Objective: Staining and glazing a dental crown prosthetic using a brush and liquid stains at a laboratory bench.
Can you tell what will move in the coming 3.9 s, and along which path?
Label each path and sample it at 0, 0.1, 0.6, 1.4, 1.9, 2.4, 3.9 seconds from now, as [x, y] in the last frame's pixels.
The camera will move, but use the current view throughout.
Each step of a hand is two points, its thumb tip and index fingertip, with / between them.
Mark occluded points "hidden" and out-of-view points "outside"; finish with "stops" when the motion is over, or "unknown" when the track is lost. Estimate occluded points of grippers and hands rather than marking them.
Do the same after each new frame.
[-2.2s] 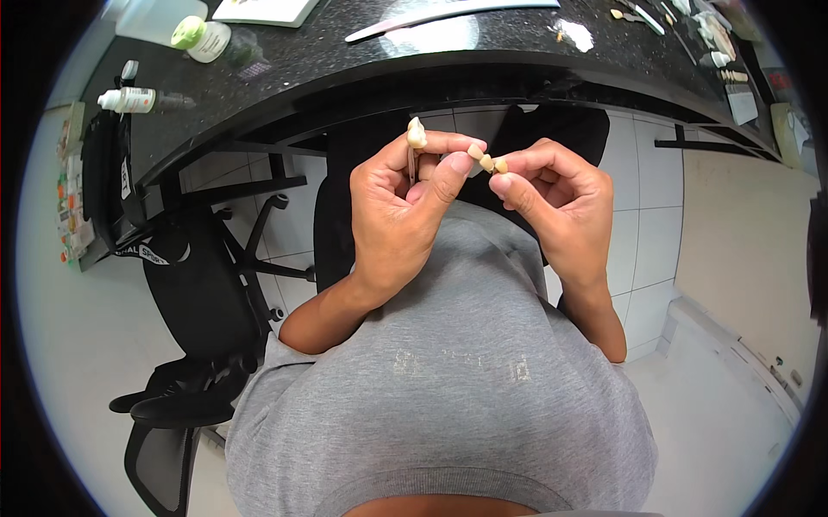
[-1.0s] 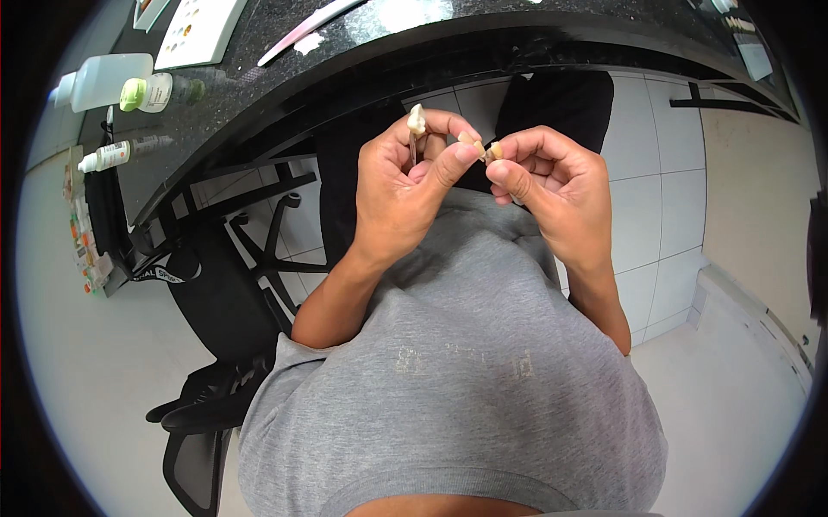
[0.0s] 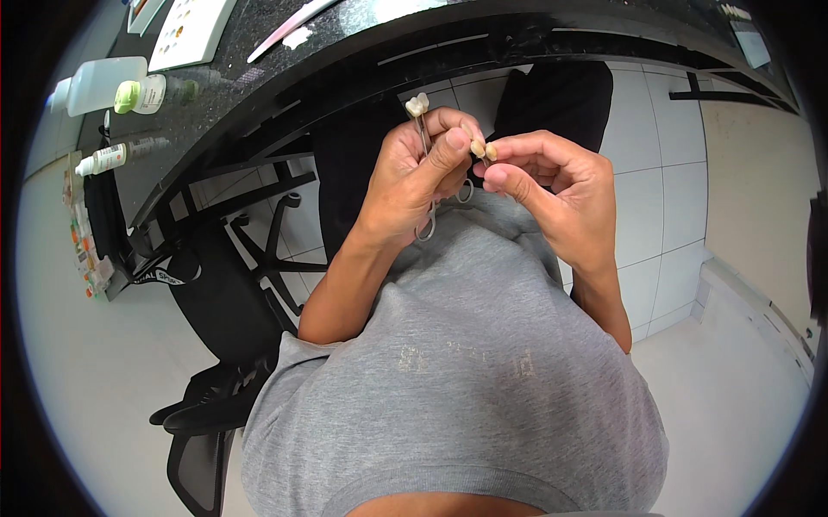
metal forceps clamping a dental crown: [424, 140] [424, 139] [404, 146] [470, 147] [501, 155] [498, 135] [512, 120]
bunch of tooth shade guide tabs: [488, 155] [488, 155] [491, 156] [553, 135] [556, 141] [526, 157] [528, 142]
left hand: [461, 129]/[478, 148] [464, 125]/[480, 143] [473, 140]/[476, 123] [490, 159]/[489, 150] [506, 150]/[508, 146] [498, 138]/[499, 134] [524, 129]/[512, 115]
right hand: [493, 170]/[490, 152] [491, 168]/[488, 150] [505, 168]/[506, 151] [571, 121]/[559, 99] [572, 137]/[568, 131] [542, 144]/[539, 137] [531, 126]/[529, 102]

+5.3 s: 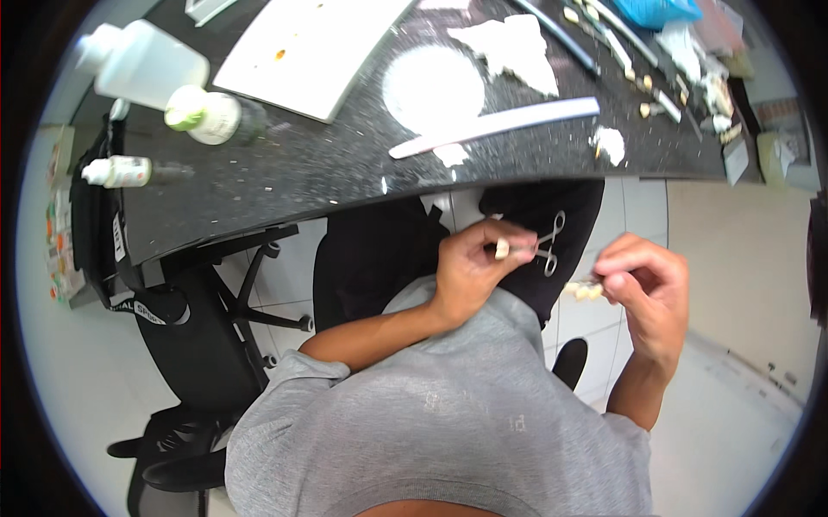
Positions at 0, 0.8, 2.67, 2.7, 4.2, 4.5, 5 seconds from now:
metal forceps clamping a dental crown: [523, 248] [402, 281] [298, 280] [298, 279] [296, 277] [287, 222] [299, 215]
bunch of tooth shade guide tabs: [591, 287] [476, 69] stops
dark fine-tipped staining brush: [560, 36] [560, 36] outside outside outside [648, 69] [545, 198]
left hand: [527, 256]/[525, 241] [414, 294]/[400, 271] [310, 277]/[303, 251] [309, 277]/[302, 250] [305, 275]/[303, 243] [287, 240]/[298, 211] [299, 236]/[299, 220]
right hand: [607, 284]/[600, 266] [595, 40]/[593, 17] outside outside outside outside [361, 202]/[348, 156]

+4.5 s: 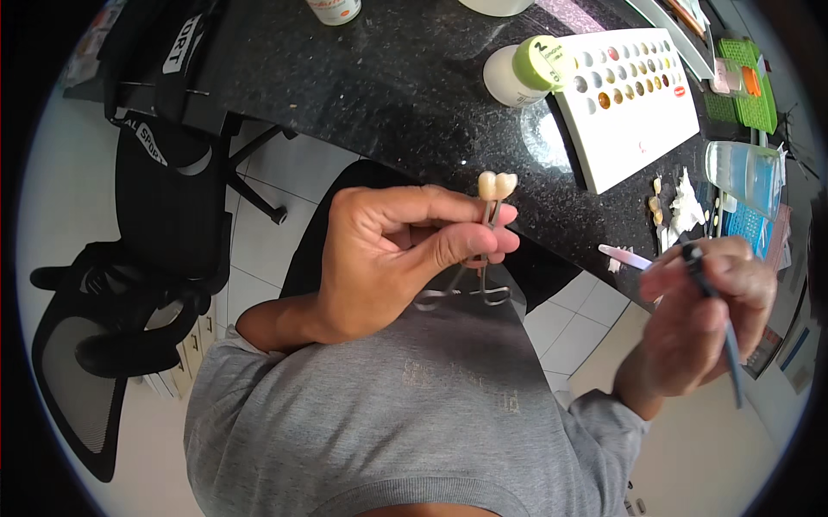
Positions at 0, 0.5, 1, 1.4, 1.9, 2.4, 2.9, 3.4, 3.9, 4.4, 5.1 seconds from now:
metal forceps clamping a dental crown: [489, 220] [498, 218] [499, 218] [498, 218] [497, 218] [493, 220] [487, 226] [476, 261] [465, 270] [469, 255] [488, 231]
dark fine-tipped staining brush: [712, 304] [611, 312] [609, 302] [604, 305] [607, 307] [605, 304] [719, 243] [713, 160] [703, 154] [712, 160] [583, 309]
left hand: [488, 240]/[501, 216] [488, 236]/[492, 221] [486, 235]/[493, 217] [488, 236]/[492, 221] [489, 237]/[493, 222] [485, 232]/[490, 217] [479, 240]/[489, 225] [476, 278]/[488, 245] [476, 263]/[486, 247] [479, 263]/[477, 240] [492, 249]/[493, 224]
right hand: [717, 325]/[712, 258] [583, 279]/[619, 271] [580, 277]/[613, 266] [572, 280]/[605, 269] [585, 286]/[608, 272] [568, 282]/[604, 268] [707, 258]/[722, 207] [675, 129]/[674, 131] [661, 124]/[661, 131] [700, 139]/[687, 127] [558, 297]/[588, 280]

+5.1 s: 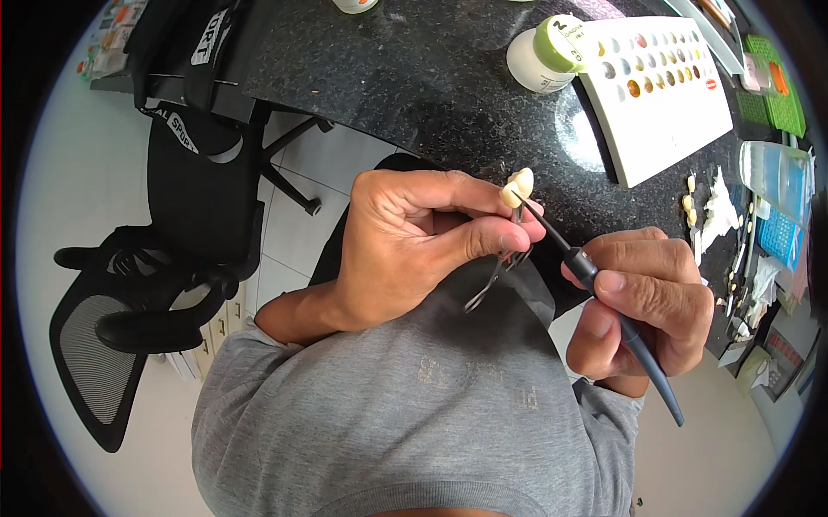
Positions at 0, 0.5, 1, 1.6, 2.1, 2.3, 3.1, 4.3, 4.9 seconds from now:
metal forceps clamping a dental crown: [515, 220] [515, 216] [498, 237] [499, 241] [495, 243] [512, 226] [514, 218] stops
dark fine-tipped staining brush: [611, 305] [614, 304] [772, 189] [739, 127] [748, 138] [778, 213] [610, 308] stops
left hand: [519, 238]/[521, 213] [520, 238]/[519, 208] [503, 252]/[513, 226] [511, 257]/[510, 232] [509, 258]/[505, 239] [518, 245]/[527, 210] [520, 230]/[523, 212] [522, 234]/[521, 205] unknown
right hand: [585, 292]/[617, 275] [594, 292]/[617, 270] [745, 156]/[745, 122] [684, 100]/[687, 98] [710, 109]/[706, 102] [777, 224]/[771, 167] [586, 287]/[615, 266] stops

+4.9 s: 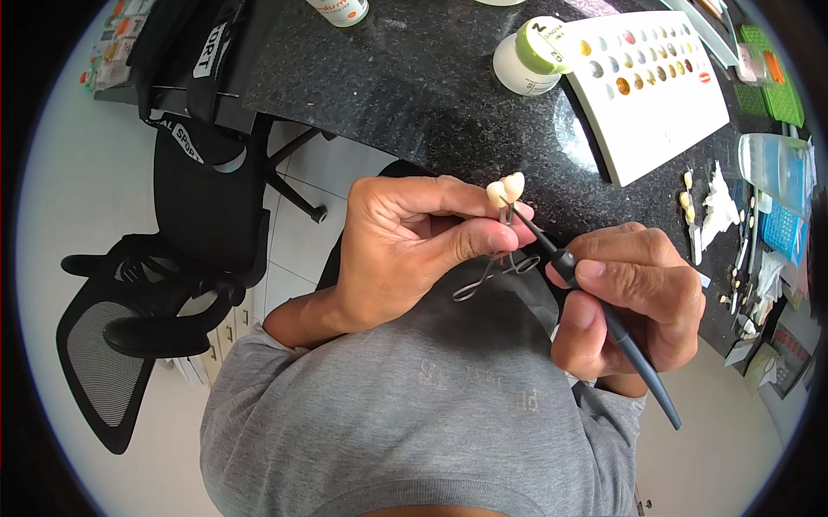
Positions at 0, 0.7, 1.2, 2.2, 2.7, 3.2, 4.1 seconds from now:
metal forceps clamping a dental crown: [505, 219] [504, 219] [502, 220] [476, 247] [480, 241] [501, 263] [556, 284]
bunch of tooth shade guide tabs: [691, 213] [691, 213] [691, 213] [691, 213] [691, 213] [695, 205] [545, 308]
dark fine-tipped staining brush: [599, 305] [611, 302] [608, 301] [811, 294] [766, 300] [693, 293] [557, 354]
right hand: [575, 285]/[603, 263] [590, 280]/[615, 261] [593, 276]/[612, 259] unknown

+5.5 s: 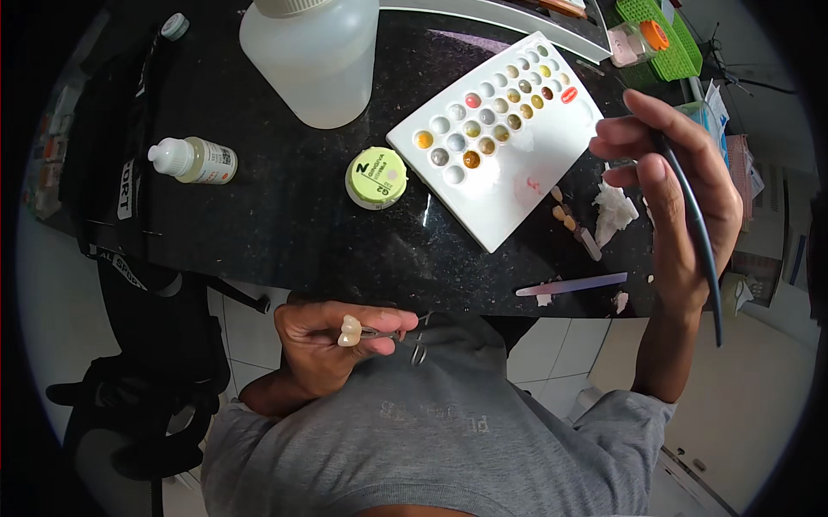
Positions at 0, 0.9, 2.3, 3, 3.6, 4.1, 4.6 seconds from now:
metal forceps clamping a dental crown: [375, 335] [375, 348] [374, 347] [412, 330] [441, 315] [444, 315] hidden
dark fine-tipped staining brush: [688, 200] [609, 115] [597, 106] [690, 226] [521, 368] [517, 364] [514, 367]
left hand: [388, 346]/[386, 322] [377, 350]/[391, 330] [373, 348]/[393, 334] [418, 345]/[423, 324] [449, 326]/[454, 304] [452, 330]/[457, 314] unknown
right hand: [654, 148]/[633, 99] [553, 119]/[554, 122] [536, 126]/[540, 123] [684, 228]/[649, 171] [500, 361]/[520, 348] [499, 353]/[505, 341] [478, 354]/[501, 347]

